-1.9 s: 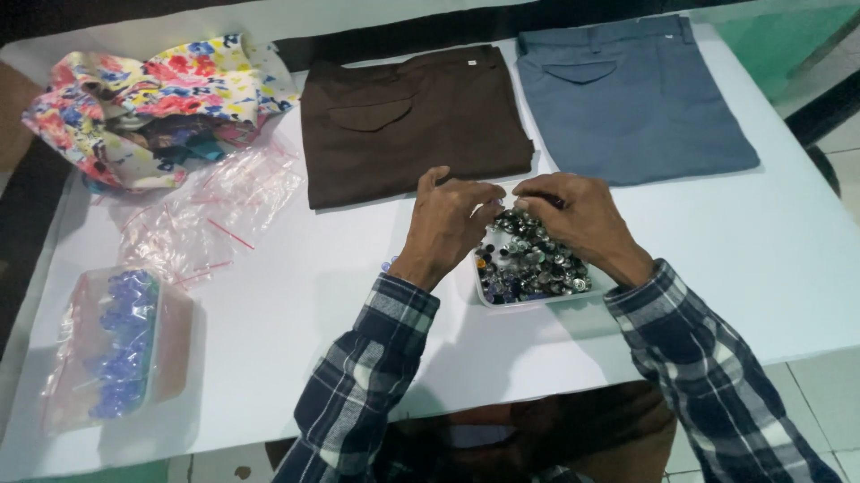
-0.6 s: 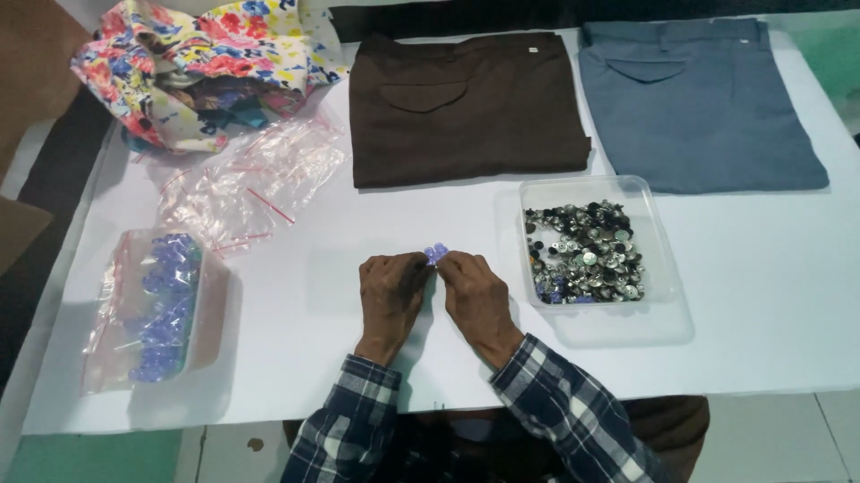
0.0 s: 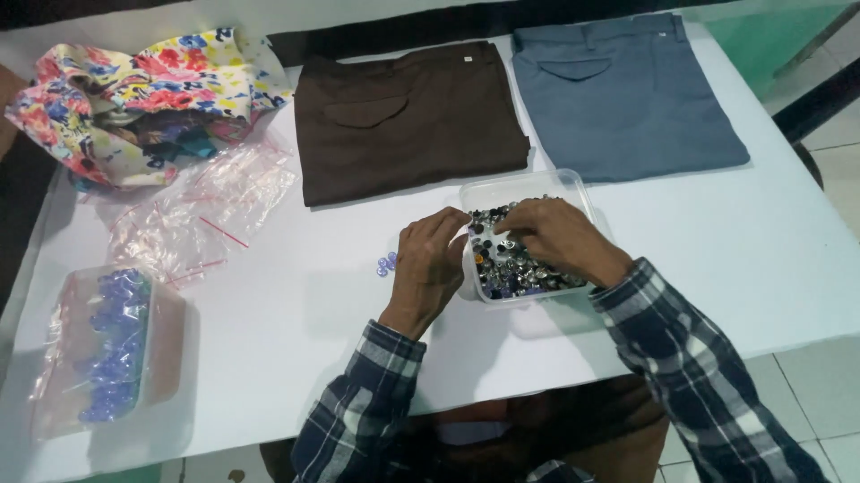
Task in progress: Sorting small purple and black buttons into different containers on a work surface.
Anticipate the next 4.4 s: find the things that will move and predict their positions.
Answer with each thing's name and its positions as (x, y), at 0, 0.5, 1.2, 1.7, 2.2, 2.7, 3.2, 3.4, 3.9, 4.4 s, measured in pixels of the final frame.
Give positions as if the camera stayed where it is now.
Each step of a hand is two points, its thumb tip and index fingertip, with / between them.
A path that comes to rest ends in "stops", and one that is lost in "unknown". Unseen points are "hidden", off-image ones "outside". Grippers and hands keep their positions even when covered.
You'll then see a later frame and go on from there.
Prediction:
small purple button: hidden hidden hidden hidden hidden hidden hidden hidden (509, 200) (407, 231)
left hand: (464, 239)/(471, 221) (460, 221)/(478, 209) (474, 225)/(488, 218) (481, 236)/(497, 231) (484, 229)/(496, 220) (482, 228)/(489, 228) (474, 220)/(483, 219) (476, 215)/(487, 216) (498, 218)/(513, 200) (404, 237)/(408, 229)
right hand: (513, 237)/(497, 231) (497, 231)/(484, 226) (528, 215)/(514, 209) (533, 247)/(525, 251) (526, 230)/(511, 235) (538, 248)/(516, 252) (533, 240)/(522, 247) (518, 250)/(513, 252) (516, 201)/(504, 199) (419, 241)/(401, 219)

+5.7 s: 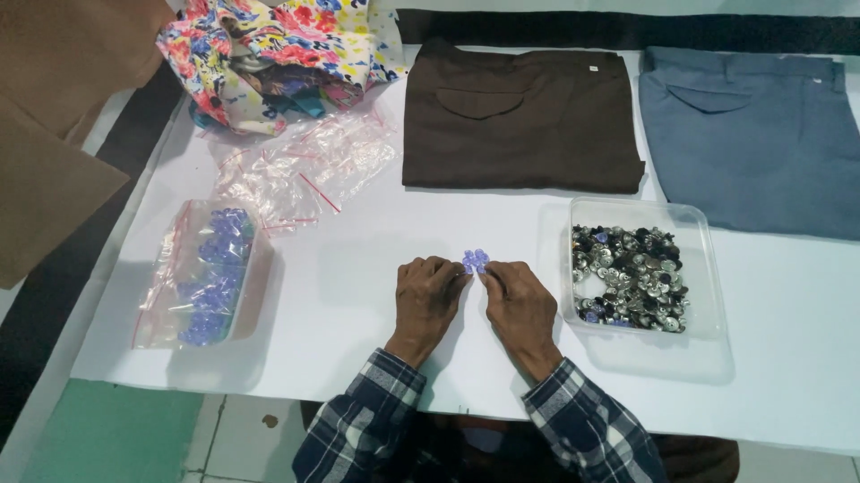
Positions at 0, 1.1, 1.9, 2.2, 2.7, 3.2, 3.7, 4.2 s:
left hand: (466, 277)/(462, 274) (582, 259)/(593, 251) (580, 247)/(585, 244) (614, 265)/(628, 268) (607, 273)/(607, 281) (573, 262)/(593, 257) (575, 247)/(593, 249) (584, 249)/(599, 252)
right hand: (486, 274)/(489, 266) (625, 250)/(607, 236) (621, 241)/(607, 232) (670, 244)/(660, 234) (681, 273)/(651, 272) (635, 295)/(629, 293) (630, 308)/(604, 313) (637, 289)/(607, 292)

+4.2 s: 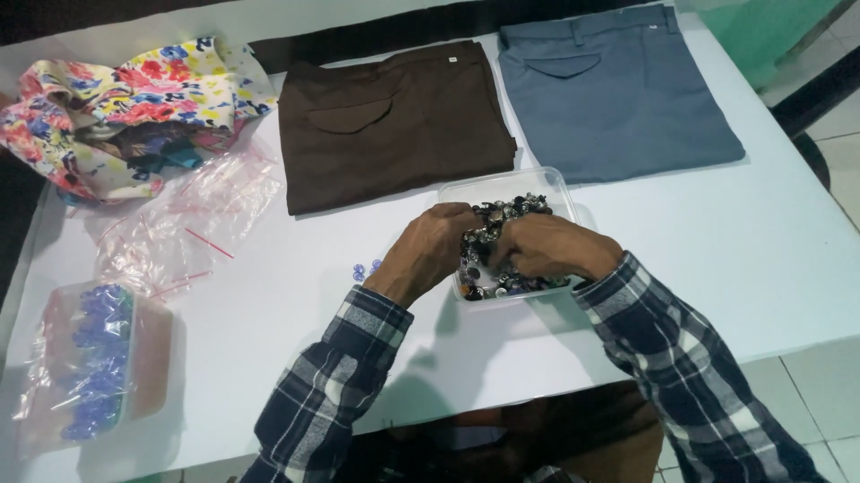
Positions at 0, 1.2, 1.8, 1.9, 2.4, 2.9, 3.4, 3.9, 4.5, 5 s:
left hand: (465, 235)/(481, 234) (438, 218)/(447, 205) (357, 306)/(348, 284) (353, 311)/(350, 292) (353, 303)/(355, 292) (345, 306)/(335, 288) (349, 297)/(339, 270) (347, 303)/(349, 270) (341, 301)/(351, 269) (342, 299)/(350, 271)
right hand: (513, 262)/(493, 271) (466, 248)/(464, 247) (386, 313)/(360, 298) (377, 307)/(370, 288) (372, 306)/(368, 296) (369, 308)/(380, 278) (361, 299)/(373, 268) (355, 300)/(362, 267) (375, 278)/(367, 262) (374, 278)/(364, 265)

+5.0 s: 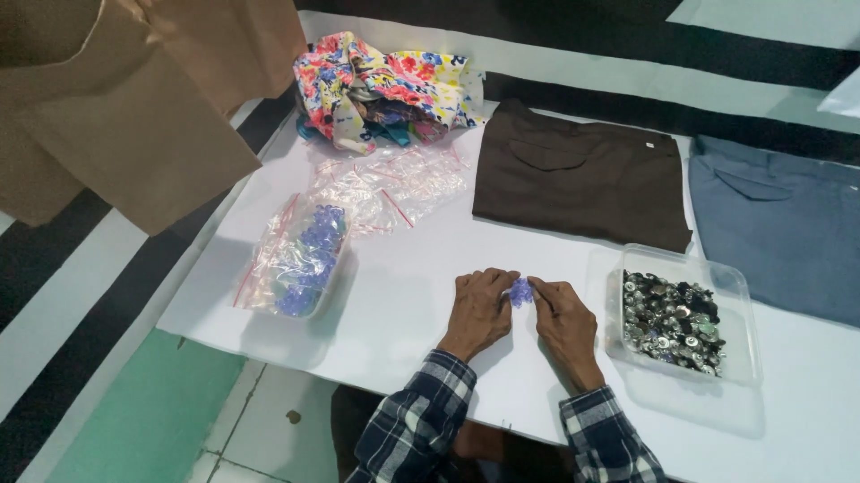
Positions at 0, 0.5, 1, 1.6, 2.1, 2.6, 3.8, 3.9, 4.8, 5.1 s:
small clear zip bag: hidden hidden (392, 222) (402, 230) (417, 236) (444, 282) (541, 334) (541, 326) (534, 363) (554, 411)
left hand: (504, 299)/(518, 279) (457, 276)/(462, 254) (406, 249)/(394, 232) (410, 254)/(403, 238) (407, 234)/(410, 221) (432, 276)/(434, 270) (548, 352)/(542, 338) (533, 348)/(532, 336) (531, 361)/(525, 345) (538, 391)/(559, 359)
right hand: (539, 294)/(529, 279) (528, 301)/(528, 282) (409, 256)/(407, 225) (415, 254)/(413, 229) (415, 244)/(426, 219) (451, 270)/(450, 270) (543, 354)/(537, 339) (539, 357)/(531, 336) (559, 373)/(542, 347) (567, 374)/(551, 361)

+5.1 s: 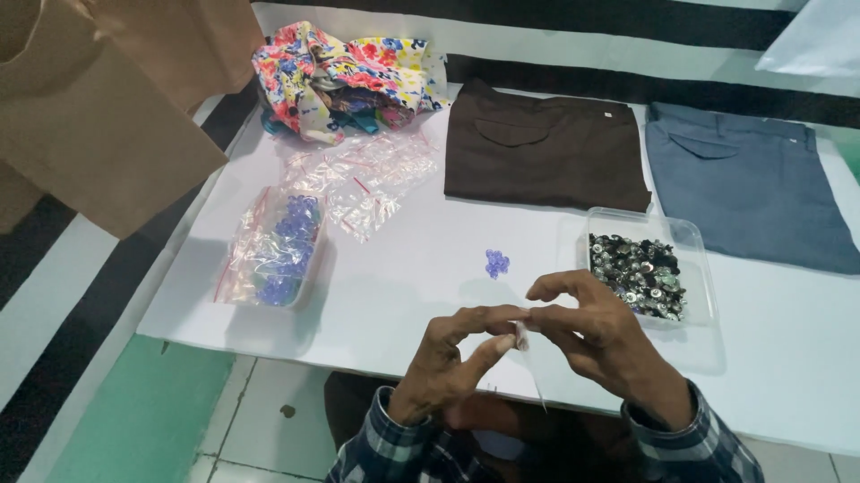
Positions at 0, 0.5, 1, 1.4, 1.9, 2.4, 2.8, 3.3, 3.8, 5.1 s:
small clear zip bag: (528, 357) (540, 409) (506, 385) (514, 404) (500, 413) (504, 357) (492, 343) (471, 321) (466, 303) (460, 288)
left hand: (511, 339)/(527, 308) (521, 406)/(505, 392) (507, 381)/(485, 370) (510, 404)/(517, 401) (509, 403)/(495, 403) (500, 378)/(497, 361) (485, 344)/(488, 340) (461, 301)/(461, 297) (453, 291)/(457, 282) (450, 282)/(452, 272)
right hand: (539, 325)/(522, 313) (552, 368)/(535, 370) (549, 394)/(528, 396) (536, 379)/(525, 377) (528, 414)/(530, 408) (529, 375)/(513, 368) (501, 361)/(505, 341) (529, 284)/(529, 267) (504, 269)/(505, 256) (507, 276)/(489, 250)

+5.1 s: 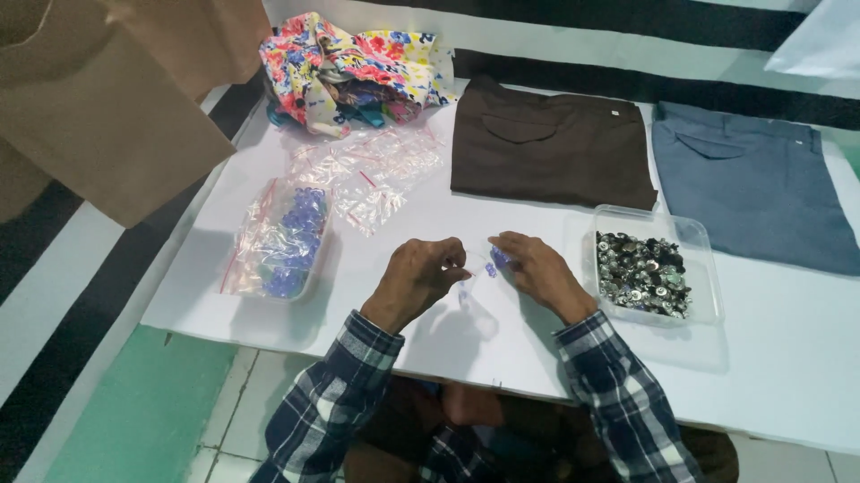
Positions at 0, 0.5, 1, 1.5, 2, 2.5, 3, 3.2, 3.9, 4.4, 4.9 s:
bunch of small purple buttons: (497, 260) (496, 269) (497, 267) (475, 285) (463, 283) (463, 282) (468, 282) (482, 282) (486, 289) (459, 305) (313, 231)
small clear zip bag: (469, 282) (475, 280) (473, 278) (476, 277) (467, 275) (468, 272) (471, 273) (481, 275) (483, 276) (463, 292) (296, 224)
left hand: (459, 276)/(461, 266) (469, 272)/(472, 263) (470, 268)/(472, 260) (475, 267)/(475, 260) (458, 265)/(459, 257) (459, 265)/(461, 257) (467, 266)/(466, 258) (467, 271)/(467, 264) (484, 276)/(488, 237) (469, 283)/(470, 277) (262, 207)/(263, 199)
right hand: (515, 271)/(497, 244) (519, 271)/(508, 260) (509, 257)/(509, 237) (494, 260)/(483, 245) (493, 271)/(491, 253) (502, 264)/(499, 251) (482, 252)/(476, 232) (503, 239)/(491, 225) (495, 260)/(493, 256) (479, 280)/(474, 274) (319, 223)/(325, 207)

